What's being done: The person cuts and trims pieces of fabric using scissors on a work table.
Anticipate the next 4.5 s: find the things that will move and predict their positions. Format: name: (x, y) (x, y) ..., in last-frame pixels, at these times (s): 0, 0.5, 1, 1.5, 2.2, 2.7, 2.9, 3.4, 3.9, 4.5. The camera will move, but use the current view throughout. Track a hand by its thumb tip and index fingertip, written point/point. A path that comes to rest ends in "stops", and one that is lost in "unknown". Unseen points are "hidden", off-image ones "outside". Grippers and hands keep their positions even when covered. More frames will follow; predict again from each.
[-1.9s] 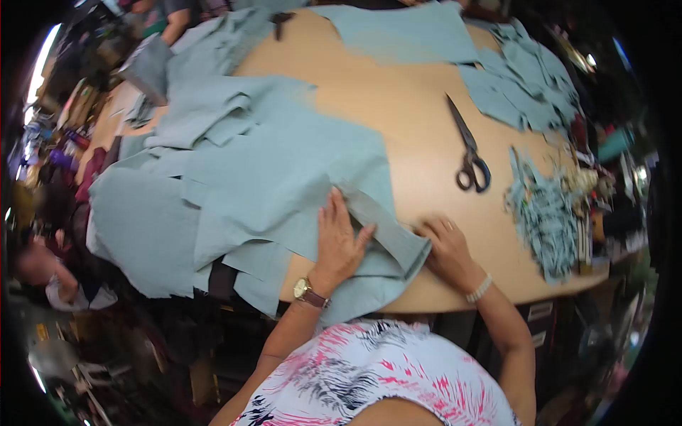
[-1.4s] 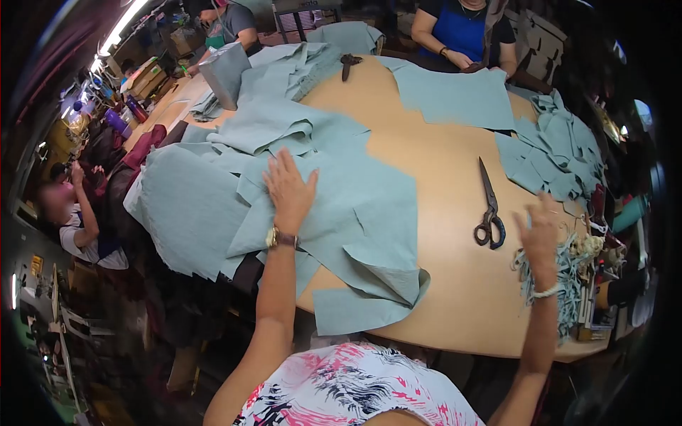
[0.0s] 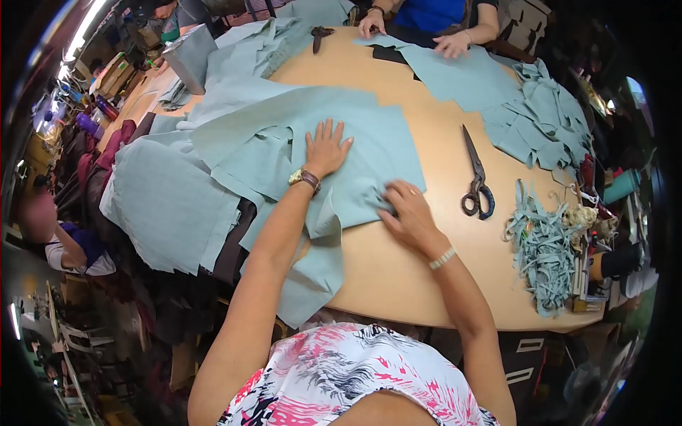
large black tailor's scissors: (476, 176) (476, 176) (479, 170) (475, 239) (473, 241) (470, 237) (470, 237) (470, 237) (467, 229) (466, 292)
large light teal fabric panel: (336, 160) (349, 183) (350, 186) (349, 182) (359, 179) (355, 176) (355, 176) (355, 176) (355, 176) (367, 195)
small yellow marking chalk: hidden hidden (527, 227) (527, 227) (527, 227) (527, 228) (500, 209) (360, 136) hidden hidden
left hand: (350, 142)/(338, 124) (387, 130)/(372, 109) (412, 193)/(411, 170) (413, 241)/(425, 227) (424, 241)/(429, 231) (422, 237)/(432, 228) (420, 239)/(427, 229) (420, 240)/(422, 234) (420, 242)/(425, 232) (433, 256)/(439, 247)
right hand: (384, 211)/(389, 194) (378, 222)/(389, 192) (467, 198)/(474, 193) (474, 272)/(480, 271) (461, 272)/(476, 275) (517, 240)/(522, 237) (525, 225)/(530, 221) (387, 149)/(399, 122) (456, 257)/(464, 240) (463, 332)/(471, 330)

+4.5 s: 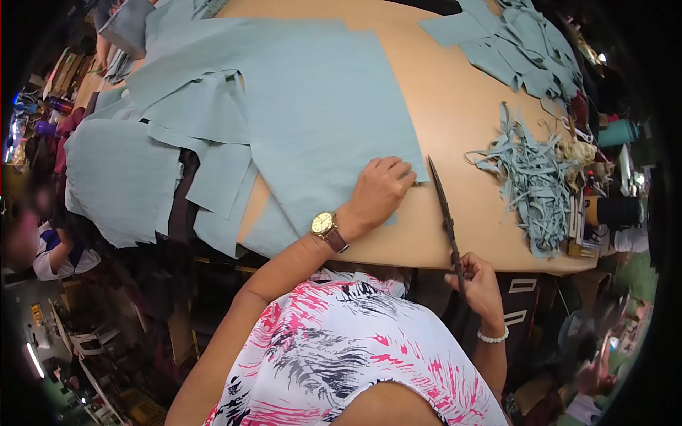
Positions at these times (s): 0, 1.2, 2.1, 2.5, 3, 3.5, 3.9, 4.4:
large black tailor's scissors: (449, 227) (432, 250) (431, 244) (429, 242) (428, 248) (427, 237) (426, 242) (428, 235)
large light teal fabric panel: (325, 122) (334, 137) (338, 152) (339, 153) (343, 153) (343, 163) (342, 164) (343, 169)
left hand: (404, 184)/(411, 174) (410, 209)/(419, 200) (411, 221)/(421, 211) (410, 223)/(421, 213) (407, 215)/(424, 197) (405, 227)/(421, 208) (403, 229)/(421, 211) (403, 236)/(418, 220)
right hand: (448, 275)/(457, 272) (420, 293)/(429, 298) (421, 282)/(424, 292) (414, 282)/(423, 290) (412, 290)/(420, 296) (414, 270)/(418, 281) (410, 276)/(415, 286) (414, 266)/(414, 277)

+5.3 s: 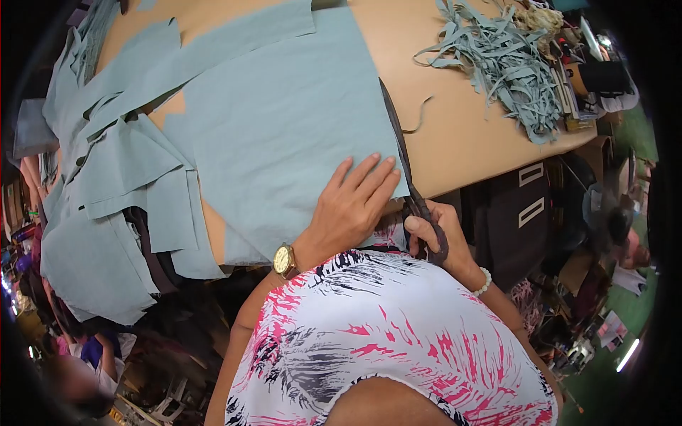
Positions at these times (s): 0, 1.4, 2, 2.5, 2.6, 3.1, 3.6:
large black tailor's scissors: (406, 173) (402, 153) (401, 159) (403, 146) (404, 144) (409, 122) (401, 158)
large light teal fabric panel: (288, 133) (289, 131) (290, 128) (286, 112) (288, 111) (270, 137) (259, 140)
left hand: (376, 196)/(394, 172) (370, 221)/(389, 199) (369, 216)/(384, 187) outside outside (235, 79)/(198, 58) (318, 116)/(322, 77)
right hand: (401, 221)/(409, 230) (398, 179)/(396, 202) (391, 188)/(395, 206) (409, 187)/(415, 206) (410, 185)/(419, 206) (423, 171)/(432, 183) (416, 219)/(431, 221)

